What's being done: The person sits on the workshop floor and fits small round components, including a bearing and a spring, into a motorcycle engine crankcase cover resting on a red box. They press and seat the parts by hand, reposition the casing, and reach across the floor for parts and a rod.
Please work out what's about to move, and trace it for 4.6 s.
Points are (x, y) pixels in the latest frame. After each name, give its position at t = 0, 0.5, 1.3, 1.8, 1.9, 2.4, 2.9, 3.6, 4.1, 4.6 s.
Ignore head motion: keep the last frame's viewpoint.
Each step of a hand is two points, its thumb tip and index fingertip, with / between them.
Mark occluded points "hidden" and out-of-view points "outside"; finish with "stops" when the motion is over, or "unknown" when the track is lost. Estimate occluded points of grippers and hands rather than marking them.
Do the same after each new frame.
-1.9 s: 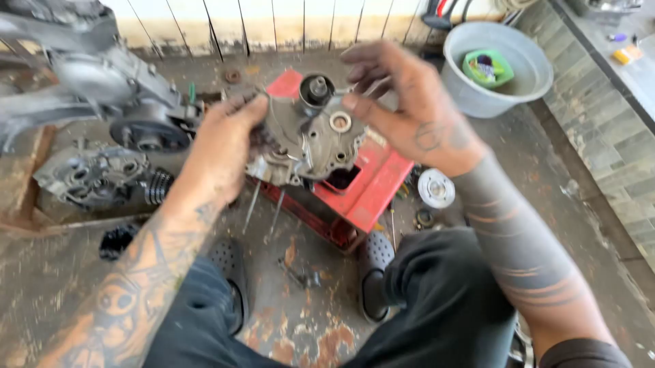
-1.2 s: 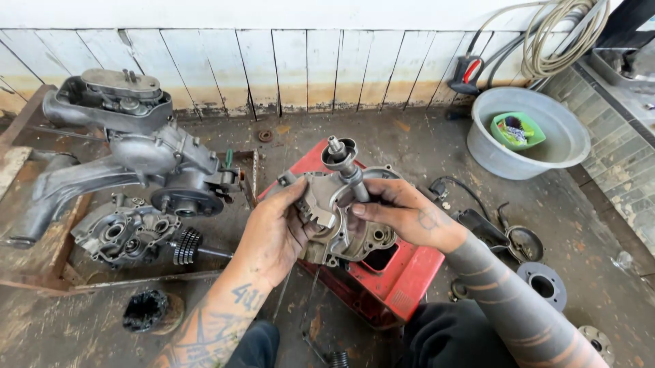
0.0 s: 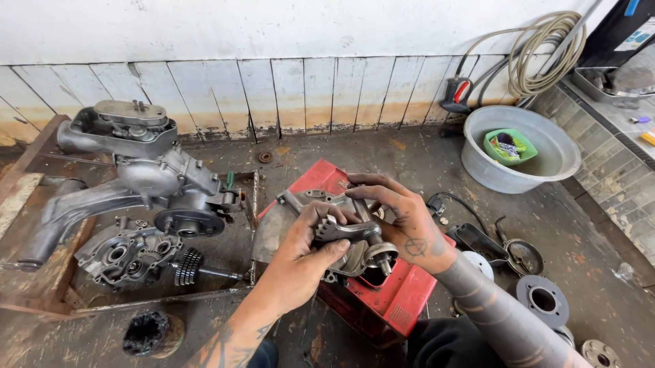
grey aluminium crankcase half: (322, 220) (322, 220) (322, 220) (322, 220) (322, 220) (322, 220) (322, 220) (326, 204) (333, 201) (335, 201)
kickstart shaft with toothed quadrant gear: (356, 235) (339, 212) (333, 225) (342, 231) (341, 231) (357, 215) (365, 221) (366, 222) (362, 227) (358, 243)
left hand: (344, 246)/(347, 221) (319, 221)/(327, 196) (320, 230)/(318, 214) (330, 242)/(321, 204) (330, 240)/(327, 204) (336, 231)/(328, 201) (336, 257)/(328, 224) (343, 282)/(337, 257) (341, 283)/(335, 258) (340, 285)/(330, 258)
right hand: (365, 227)/(348, 193) (354, 234)/(343, 215) (360, 260)/(349, 242) (354, 249)/(339, 222) (349, 254)/(339, 221) (366, 233)/(364, 216) (366, 236)/(372, 226) (368, 234)/(374, 227) (368, 237)/(373, 227) (364, 250)/(372, 235)

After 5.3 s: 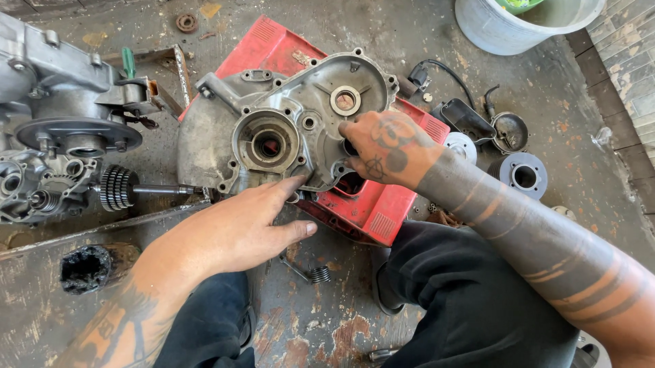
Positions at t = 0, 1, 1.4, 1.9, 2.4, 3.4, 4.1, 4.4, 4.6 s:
grey aluminium crankcase half: (287, 123) (282, 125) (285, 124) (283, 124) (285, 124) (275, 123) (264, 130) (262, 132) (259, 134)
kickstart shaft with toothed quadrant gear: (336, 150) (336, 149) (334, 152) (333, 135) (333, 148) (335, 146) (333, 150) (337, 147) (339, 141)
left hand: (302, 229)/(294, 178) (297, 231)/(290, 178) (297, 232)/(291, 178) (296, 232)/(289, 179) (296, 232)/(288, 180) (294, 229)/(284, 175) (275, 201)/(267, 179) (259, 195)/(262, 188) (259, 202)/(268, 193)
right hand: (356, 160)/(359, 138) (344, 164)/(369, 140) (351, 161)/(370, 140) (341, 148)/(378, 148) (350, 156)/(369, 133) (349, 159)/(368, 131) (359, 162)/(339, 132) (360, 160)/(346, 129) (351, 165)/(350, 135)

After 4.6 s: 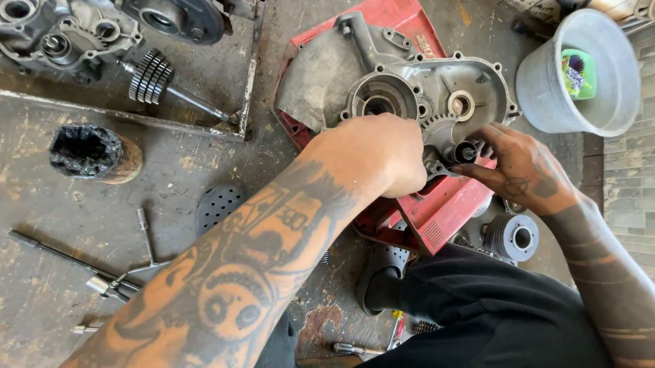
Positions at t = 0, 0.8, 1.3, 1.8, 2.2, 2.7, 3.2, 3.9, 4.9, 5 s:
grey aluminium crankcase half: (397, 102) (403, 104) (431, 114) (423, 110) (418, 106) (405, 105) stops
kickstart shaft with toothed quadrant gear: (450, 143) (454, 136) (475, 149) (475, 139) stops
left hand: (398, 173)/(391, 166) (393, 167)/(370, 156) (397, 196)/(382, 148) (387, 193)/(365, 146) (386, 199)/(370, 154) (388, 243)/(376, 200) (411, 232)/(389, 191) (342, 220)/(330, 179) (334, 204)/(324, 152) (333, 206)/(322, 153)
right hand: (459, 172)/(468, 142) (465, 165)/(485, 142) (492, 147)/(514, 165) (575, 168)/(560, 153) (586, 171)/(579, 138) (550, 192)/(540, 156) (528, 197)/(515, 172) (516, 193)/(508, 165) (387, 277)/(390, 268) (352, 264)/(359, 252)

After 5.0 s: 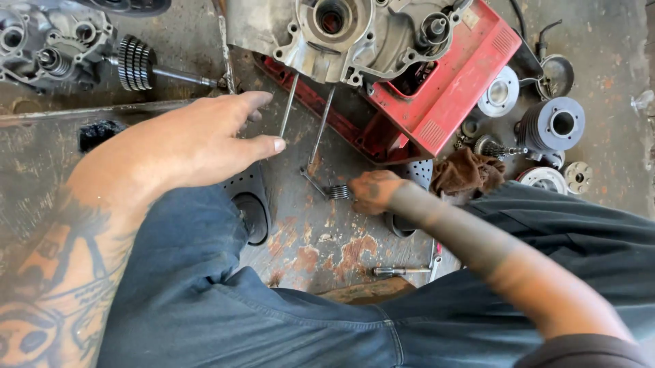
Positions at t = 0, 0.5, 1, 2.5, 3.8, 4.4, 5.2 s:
kickstart shaft with toothed quadrant gear: (430, 22) (430, 22) (430, 22) (418, 63) (420, 62) (421, 42) (423, 49)
steel coil spring: (341, 192) (340, 189) (348, 208) outside (471, 41) (440, 51) (434, 50)
left hand: (271, 146)/(259, 98) (237, 158)/(229, 110) (291, 150)/(285, 101) (414, 78)/(430, 45) (393, 74)/(423, 43) (396, 72)/(418, 47) (387, 54)/(429, 23)
right hand: (357, 208)/(363, 195) (341, 198)/(342, 183) (352, 205)/(361, 198) outside (468, 75)/(461, 22) (461, 76)/(426, 41) (451, 76)/(409, 56)

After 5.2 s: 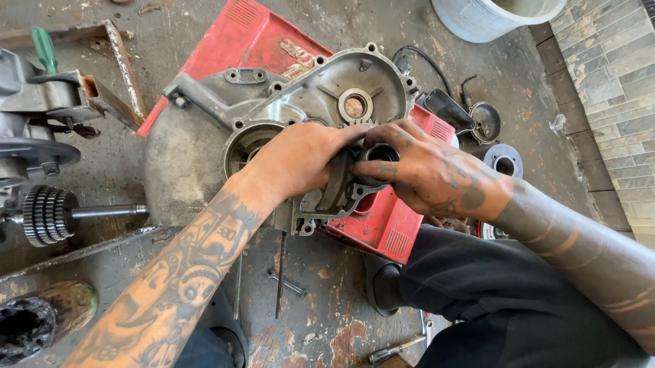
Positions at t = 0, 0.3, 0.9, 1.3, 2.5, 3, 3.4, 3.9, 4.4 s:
grey aluminium crankcase half: (278, 138) (278, 138) (278, 138) (278, 138) (278, 138) (256, 160) (264, 153) (275, 144) (296, 125)
kickstart shaft with toothed quadrant gear: (366, 143) (365, 143) (369, 154) (371, 150) (376, 147) (377, 158) (380, 152) (384, 145) (390, 141)
left hand: (332, 160)/(367, 127) (329, 161)/(368, 125) (330, 162)/(368, 124) (337, 176)/(370, 127) (362, 188)/(374, 134) (361, 195)/(369, 135) unknown
right hand: (402, 179)/(357, 169) (382, 181)/(356, 165) (380, 202)/(379, 134) (372, 186)/(388, 145) (374, 185)/(377, 138) (418, 179)/(404, 137) unknown

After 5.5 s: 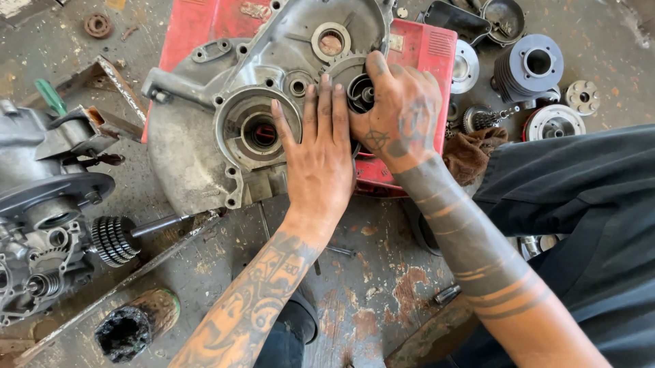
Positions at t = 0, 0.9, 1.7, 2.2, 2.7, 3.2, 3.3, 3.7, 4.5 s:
grey aluminium crankcase half: (271, 100) (274, 104) (264, 119) (264, 116) (270, 117) (281, 112) (286, 108) (299, 100) (305, 103)
steel coil spring: (362, 94) (355, 105) (348, 123) (354, 130) (361, 146) (367, 144) (368, 141) (379, 129) (379, 129)
left hand: (345, 137)/(336, 88) (339, 144)/(341, 102) (331, 139)/(333, 117) (331, 143)/(333, 119) (334, 148)/(336, 131) (338, 159)/(351, 130) (341, 165)/(354, 127) (347, 178)/(370, 122) (354, 148)/(357, 104)
right hand: (345, 86)/(369, 64) (339, 109)/(354, 86) (324, 119)/(341, 102) (326, 132)/(346, 112) (330, 140)/(344, 119) (342, 142)/(348, 118) (349, 140)/(349, 115) (439, 144)/(437, 82) (500, 147)/(500, 98)

